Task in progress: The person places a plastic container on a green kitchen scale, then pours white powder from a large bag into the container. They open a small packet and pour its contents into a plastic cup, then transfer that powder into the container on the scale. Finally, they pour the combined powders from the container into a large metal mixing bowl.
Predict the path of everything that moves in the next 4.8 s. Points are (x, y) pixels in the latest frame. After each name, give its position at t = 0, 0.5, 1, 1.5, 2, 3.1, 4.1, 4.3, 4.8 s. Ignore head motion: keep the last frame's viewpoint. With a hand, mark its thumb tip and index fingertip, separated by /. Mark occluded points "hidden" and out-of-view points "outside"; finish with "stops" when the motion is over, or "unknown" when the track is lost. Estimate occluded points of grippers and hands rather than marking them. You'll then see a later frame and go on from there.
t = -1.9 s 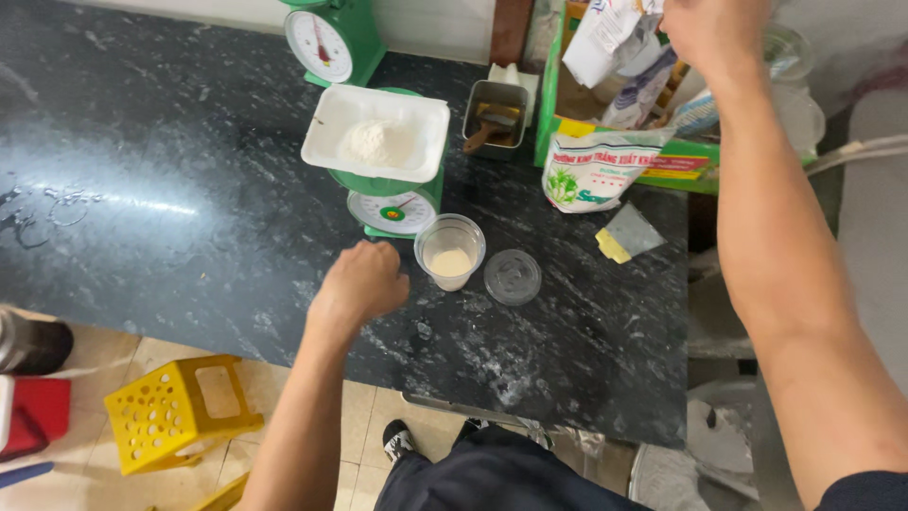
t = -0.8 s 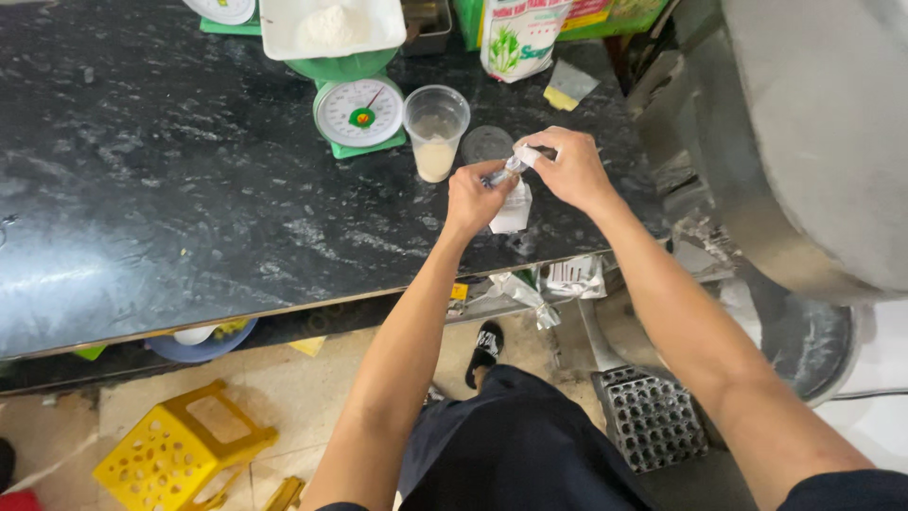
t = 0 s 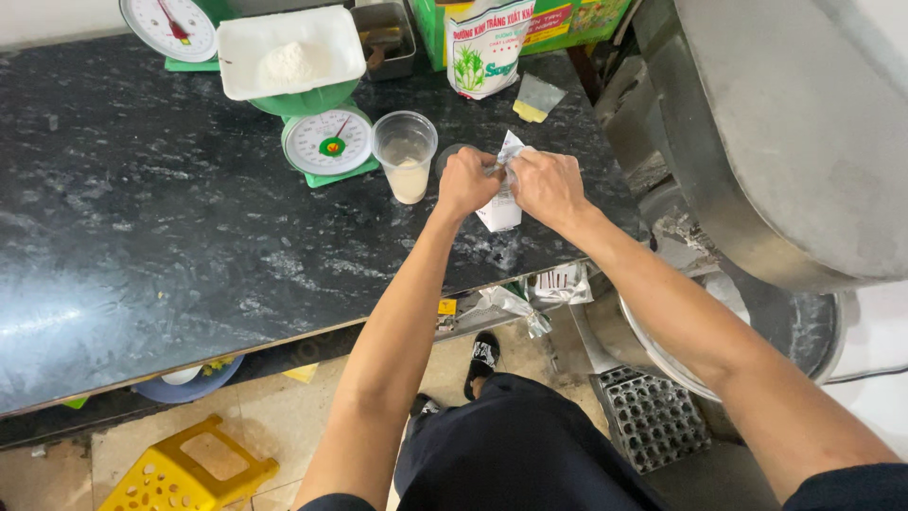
white foil powder packet: (501, 196) (502, 197) (507, 199) (509, 197) (509, 187) (502, 196) (500, 195) (501, 196) (523, 171)
left hand: (502, 172)/(497, 161) (508, 177)/(506, 166) (508, 194)/(516, 173) (507, 192)/(510, 170) (524, 202)/(491, 164) (478, 196)/(467, 188) (475, 186)/(477, 174) (478, 177)/(475, 171) (491, 145)/(491, 150)
right hand: (513, 177)/(516, 171) (527, 154)/(524, 166) (536, 155)/(536, 171) (535, 185)/(533, 184) (543, 176)/(541, 162) (520, 178)/(524, 172) (521, 181)/(510, 169) (524, 180)/(513, 170) (545, 155)/(536, 135)

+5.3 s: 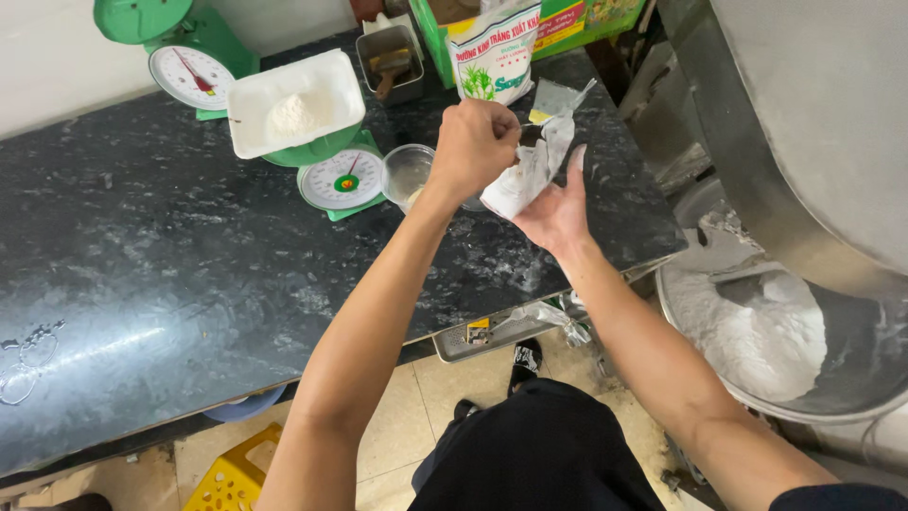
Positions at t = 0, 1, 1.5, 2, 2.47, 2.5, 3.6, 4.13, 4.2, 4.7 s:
white foil powder packet: (531, 168) (520, 130) (499, 118) (495, 112) (495, 111) (498, 110) (513, 196) (423, 257) (396, 260) (349, 232)
clear plastic cup: (409, 176) (409, 176) (398, 185) (424, 169) (423, 171) (422, 171) (431, 181) stops
left hand: (512, 133)/(515, 131) (468, 141)/(459, 124) (447, 203)/(374, 166) (455, 191)/(403, 150) (456, 192)/(403, 152) (456, 193)/(403, 152) (481, 258)/(407, 214) (440, 284)/(390, 248) (422, 284)/(373, 252) (372, 253)/(321, 224)
right hand: (583, 150)/(518, 146) (572, 110)/(523, 104) (543, 91)/(527, 82) (521, 89)/(535, 52) (523, 79)/(535, 52) (526, 78)/(535, 54) (551, 172)/(506, 174) (463, 226)/(436, 236) (454, 230)/(439, 236) (471, 205)/(477, 158)

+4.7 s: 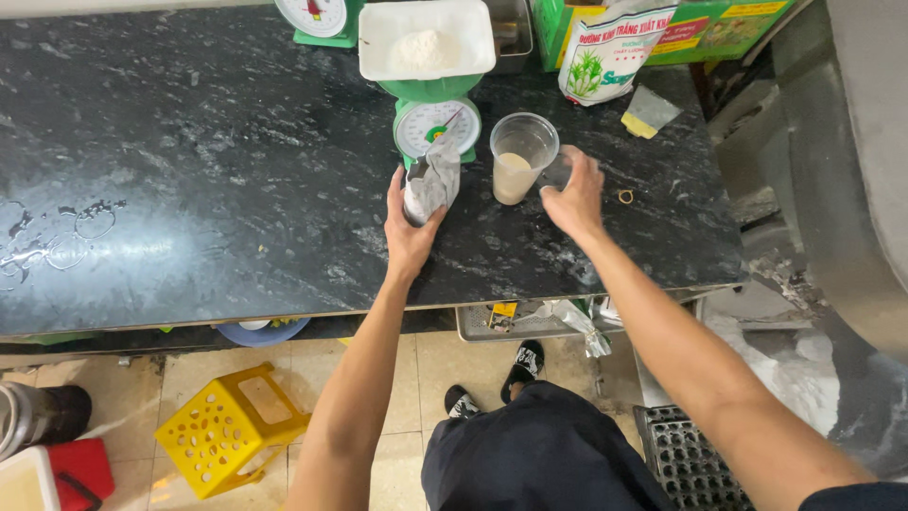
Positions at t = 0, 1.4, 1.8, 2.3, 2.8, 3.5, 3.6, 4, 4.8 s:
clear plastic cup: (521, 156) (515, 152) (551, 121) (545, 148) (540, 156) (546, 157) (559, 153) (566, 143) (577, 121)
clear round plastic lid: (556, 170) (517, 137) (587, 92) (581, 118) (588, 136) (596, 140) (609, 151) (579, 170) (637, 109)
left hand: (443, 210)/(401, 169) (533, 184)/(500, 147) (534, 205)/(475, 142) (519, 213)/(473, 164) (509, 216)/(477, 161) (499, 185)/(487, 153) (494, 173)/(491, 143) (493, 162)/(491, 143) (492, 175)/(490, 159)
right hand: (541, 190)/(561, 145) (507, 167)/(517, 99) (545, 128)/(568, 74) (559, 134)/(581, 90) (581, 132)/(573, 122) (598, 123)/(581, 105) (615, 126)/(586, 119) (609, 142)/(570, 133) (632, 87)/(621, 76)

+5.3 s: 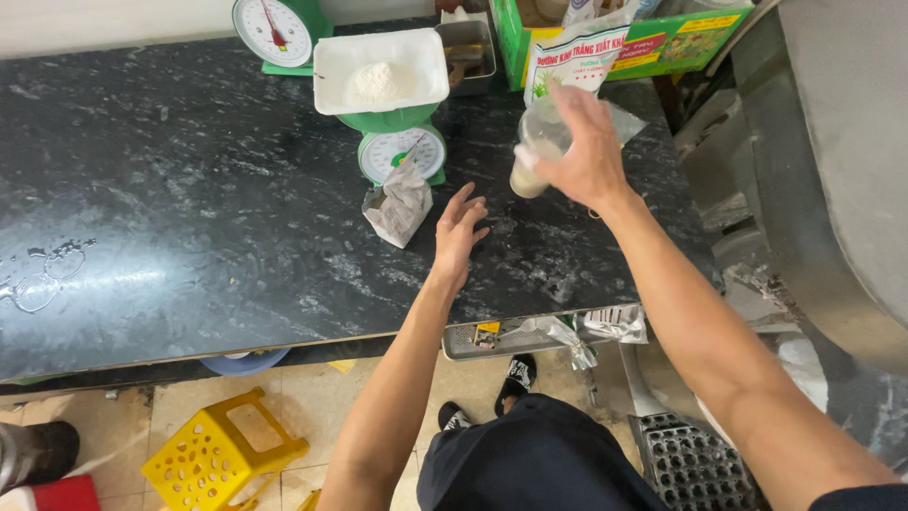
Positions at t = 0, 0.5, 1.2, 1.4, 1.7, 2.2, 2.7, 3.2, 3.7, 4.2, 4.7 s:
white foil powder packet: (399, 206) (399, 206) (399, 206) (399, 206) (399, 206) (399, 206) (399, 206) (399, 206) (399, 206) (404, 208) (480, 161)
clear plastic cup: (539, 152) (523, 166) (504, 178) (504, 178) (503, 180) (481, 188) (480, 187) (486, 179) (445, 192) stops
clear round plastic lid: (548, 131) (530, 148) (510, 162) (503, 165) (507, 166) (485, 178) (491, 173) (534, 199) (522, 198) stops
left hand: (477, 207)/(472, 184) (492, 215)/(470, 183) (507, 227)/(464, 180) (503, 225)/(465, 178) (493, 226)/(465, 178) (506, 206)/(478, 169) (515, 214)/(470, 164) (512, 202)/(480, 153) (432, 184)/(418, 163) (396, 173)/(387, 173) (463, 88)/(452, 88)
right hand: (523, 157)/(545, 82) (512, 175)/(532, 101) (506, 167)/(513, 110) (511, 168)/(498, 128) (496, 201)/(503, 136) (472, 219)/(465, 157) (480, 192)/(486, 133) (554, 173)/(543, 172) (542, 172)/(541, 153) (509, 223)/(497, 216) (516, 200)/(471, 177)

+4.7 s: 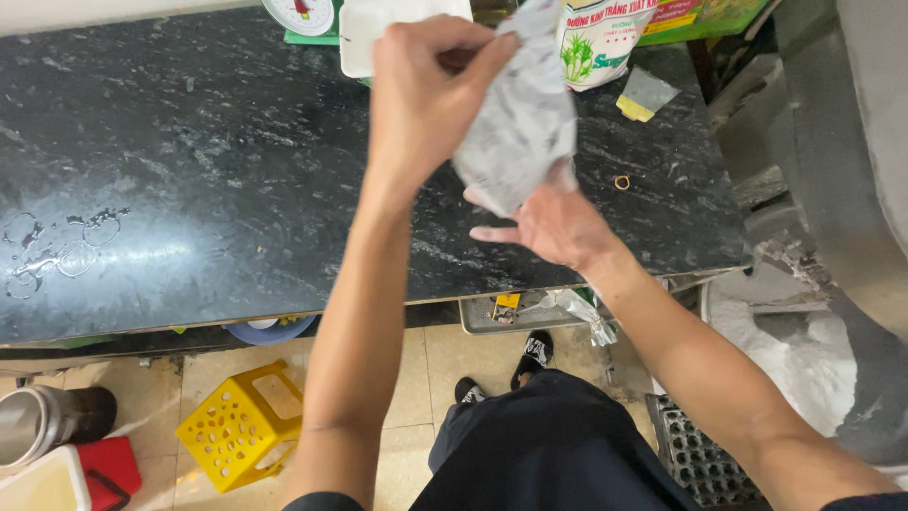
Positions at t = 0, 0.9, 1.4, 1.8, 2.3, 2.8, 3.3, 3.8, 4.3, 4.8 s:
white foil powder packet: (519, 121) (599, 99) (582, 87) (576, 83) (568, 81) (562, 78) (558, 80) (558, 75) (600, 82) (614, 55)
clear plastic cup: (474, 159) (507, 142) (505, 141) (504, 142) (505, 144) (504, 145) (504, 147) (505, 147) (509, 140) (524, 106)
left hand: (508, 39)/(495, 40) (534, 175)/(475, 100) (529, 167)/(470, 105) (528, 169)/(468, 105) (527, 169)/(466, 110) (526, 171)/(467, 119) (526, 172)/(476, 123) (527, 173)/(478, 127) (528, 171)/(478, 133) (536, 143)/(487, 108)
right hand: (552, 165)/(503, 142) (647, 97)/(647, 64) (629, 83)/(639, 38) (621, 80)/(633, 30) (612, 79)/(629, 19) (607, 75)/(621, 14) (599, 79)/(613, 12) (602, 72)/(620, 8) (653, 76)/(646, 46) (660, 77)/(620, 73)

